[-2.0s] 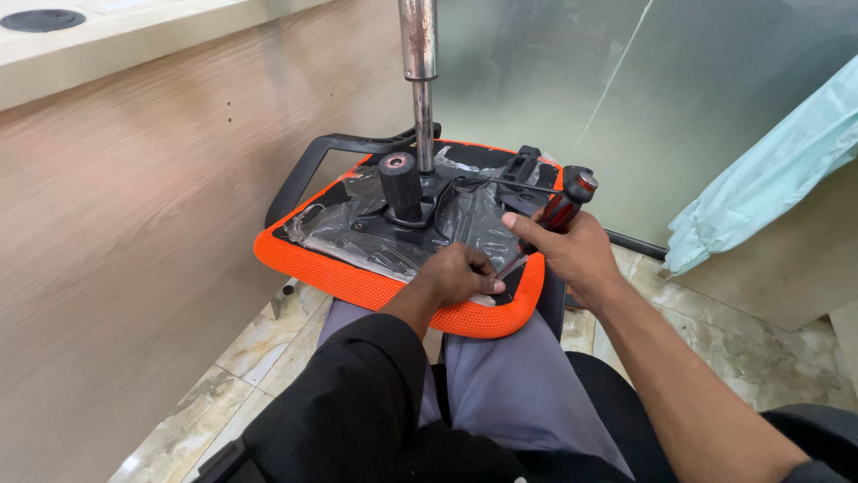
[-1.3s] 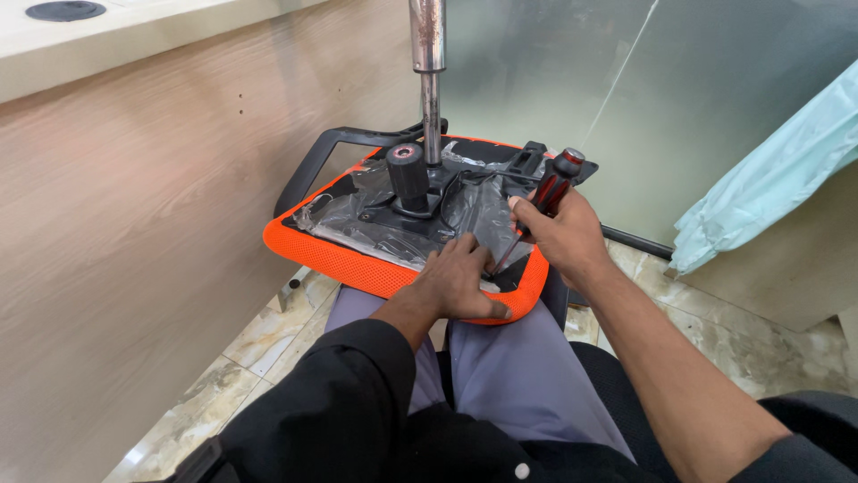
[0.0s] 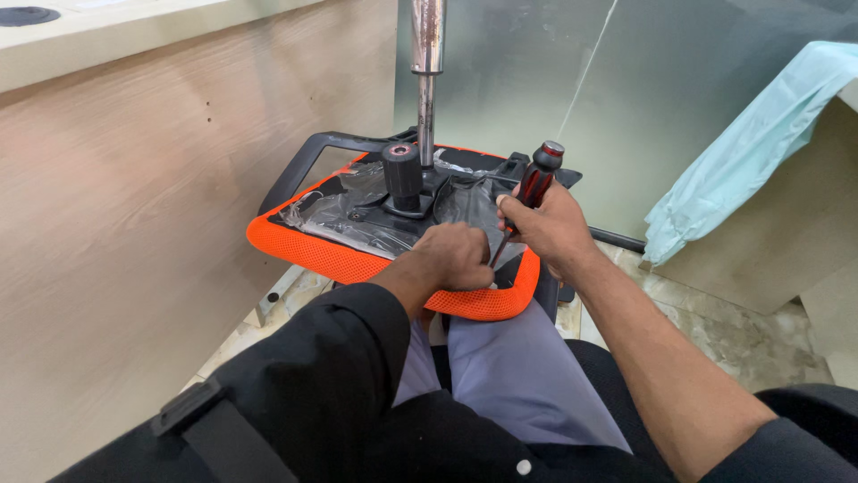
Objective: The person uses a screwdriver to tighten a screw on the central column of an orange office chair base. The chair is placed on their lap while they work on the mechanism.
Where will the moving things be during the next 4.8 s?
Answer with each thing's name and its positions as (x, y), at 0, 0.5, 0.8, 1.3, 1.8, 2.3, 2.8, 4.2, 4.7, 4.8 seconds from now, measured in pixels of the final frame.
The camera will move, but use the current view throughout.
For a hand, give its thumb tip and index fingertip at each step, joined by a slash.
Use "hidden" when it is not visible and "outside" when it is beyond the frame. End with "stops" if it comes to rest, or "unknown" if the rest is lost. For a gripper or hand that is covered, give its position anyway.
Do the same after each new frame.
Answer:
orange and black office chair: (413, 205) (397, 202) (395, 207) (393, 211) (392, 210) (396, 213) (394, 209) (403, 208) (402, 216) (401, 217)
red and black screwdriver: (528, 199) (561, 196) (522, 219) (531, 221) (536, 222) (537, 224) (545, 217) (476, 152) (492, 168) (489, 170)
left hand: (481, 275)/(476, 270) (472, 273)/(451, 275) (470, 278)/(459, 274) (465, 271)/(450, 274) (393, 218)/(376, 186) (399, 185)/(353, 174) (402, 170)/(368, 152) (415, 200)/(411, 174) stops
right hand: (501, 201)/(512, 198) (537, 185)/(544, 185) (500, 231)/(521, 226) (510, 232)/(528, 243) (513, 233)/(534, 246) (514, 235)/(540, 248) (521, 226)/(537, 237) (462, 153)/(459, 145) (475, 171)/(477, 170) (472, 173)/(475, 169)

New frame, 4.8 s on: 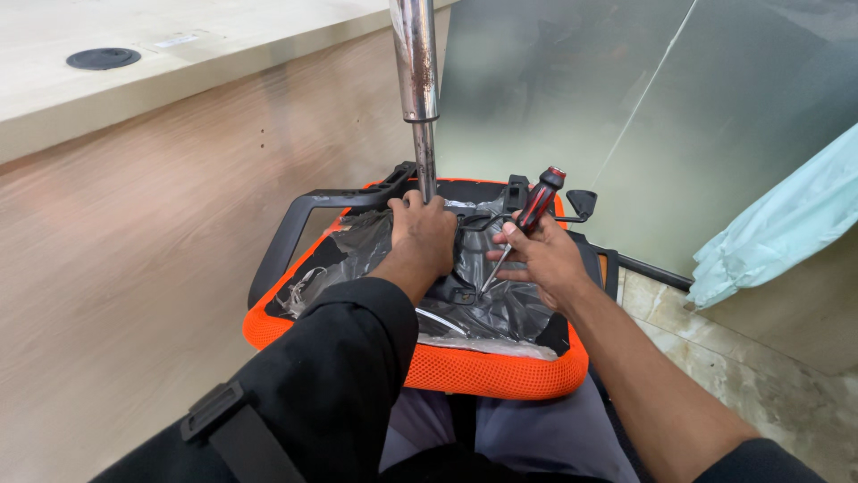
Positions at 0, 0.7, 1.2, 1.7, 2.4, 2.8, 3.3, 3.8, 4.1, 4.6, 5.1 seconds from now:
red and black screwdriver: (527, 221) (501, 223) (507, 223) (508, 230) (474, 236) (502, 240) (505, 237) stops
left hand: (441, 249)/(441, 223) (440, 217)/(436, 201) (447, 222)/(433, 201) (444, 223)/(432, 200) (443, 227)/(433, 205) (447, 229)/(434, 207) (438, 225)/(437, 206) (433, 224)/(435, 207) (433, 223)/(434, 206) (443, 230)/(425, 207) (452, 231)/(439, 204)
right hand: (508, 225)/(511, 219) (483, 237)/(487, 226) (474, 227)/(492, 226) (482, 234)/(491, 231) (452, 251)/(454, 231) (460, 243)/(480, 252) (466, 244)/(488, 248) (473, 248)/(490, 240) (482, 246)/(485, 225) (481, 241)/(484, 225) (471, 237)/(484, 241)

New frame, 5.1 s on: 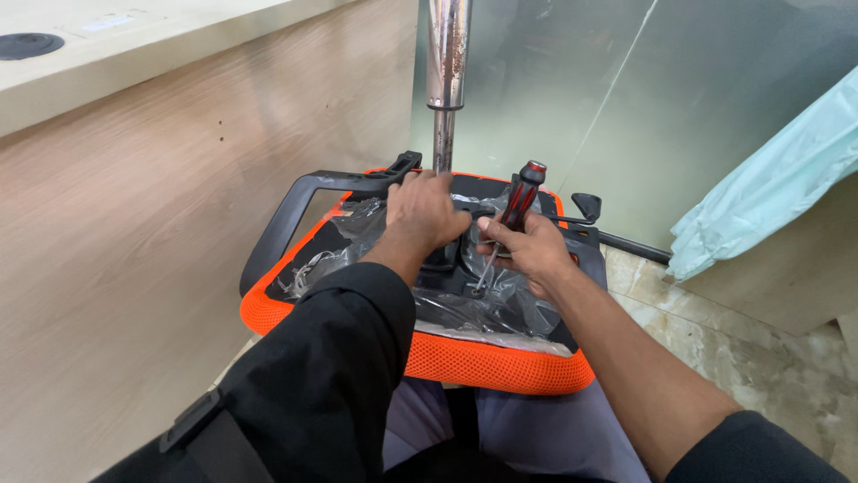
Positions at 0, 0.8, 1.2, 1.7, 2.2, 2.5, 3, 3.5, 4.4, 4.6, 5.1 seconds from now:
left hand: (463, 217)/(448, 190) (479, 270)/(477, 259) (495, 289)/(484, 279) (489, 282)/(480, 271) (491, 277)/(483, 268) (491, 275)/(482, 272) stops
right hand: (483, 223)/(494, 227) (485, 223)/(493, 234) (490, 228)/(489, 232) (481, 226)/(497, 218) (481, 227)/(493, 214) (463, 89)/(493, 89) (397, 1)/(426, 25) outside/(403, 26) (391, 18)/outside outside/(386, 4) outside/(343, 24)

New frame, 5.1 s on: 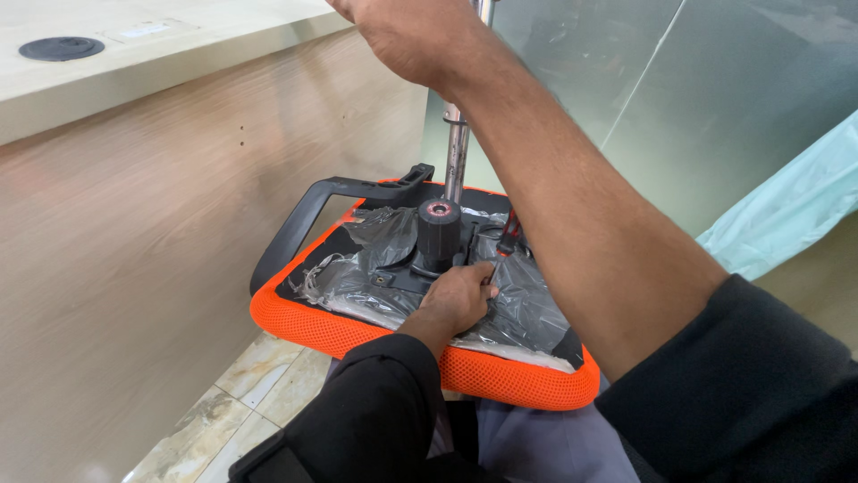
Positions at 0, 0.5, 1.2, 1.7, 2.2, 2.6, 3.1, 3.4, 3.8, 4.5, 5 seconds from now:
left hand: (496, 289)/(486, 283) (493, 291)/(486, 285) (492, 306)/(489, 287) (500, 304)/(486, 294) (498, 303)/(488, 290) (496, 302)/(490, 289) (495, 301)/(486, 289) stops
right hand: (351, 6)/(366, 44) (518, 218)/(534, 213) (495, 250)/(511, 243) (495, 255)/(509, 247) (494, 255)/(507, 244) (503, 260)/(498, 237) (495, 254)/(493, 237) (485, 255)/(499, 237) (491, 249)/(493, 231) (483, 243)/(498, 244) (491, 244)/(502, 238)

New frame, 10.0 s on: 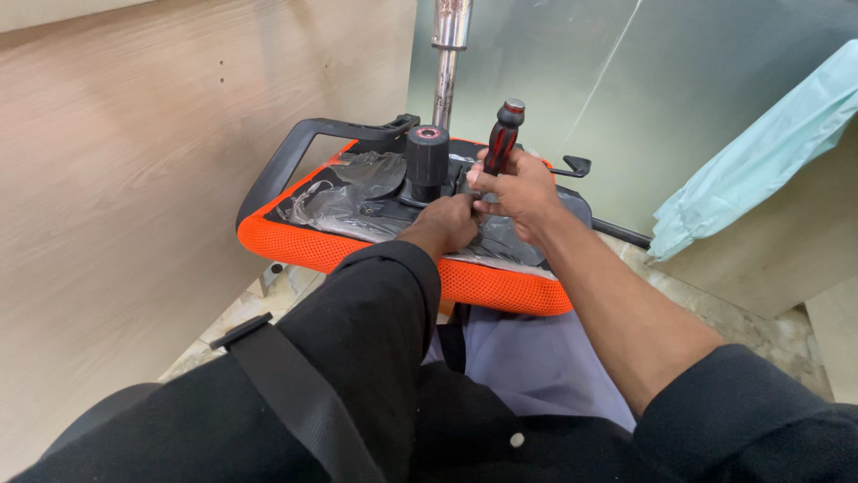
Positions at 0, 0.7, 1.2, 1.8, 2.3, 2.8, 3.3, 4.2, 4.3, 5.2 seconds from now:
left hand: (481, 214)/(476, 209) (483, 217)/(480, 210) (484, 214)/(478, 210) (476, 226)/(469, 228) (477, 226)/(475, 218) (484, 221)/(478, 215) (487, 219)/(480, 217) (487, 208)/(481, 212) (489, 210)/(481, 208) (489, 212)/(480, 215)
right hand: (474, 178)/(482, 158) (485, 184)/(487, 159) (484, 181)/(484, 153) (472, 188)/(480, 172) (480, 185)/(483, 173) (483, 175)/(487, 164) (474, 175)/(486, 176) (479, 172)/(487, 158) (472, 175)/(488, 167) (485, 175)/(481, 154)

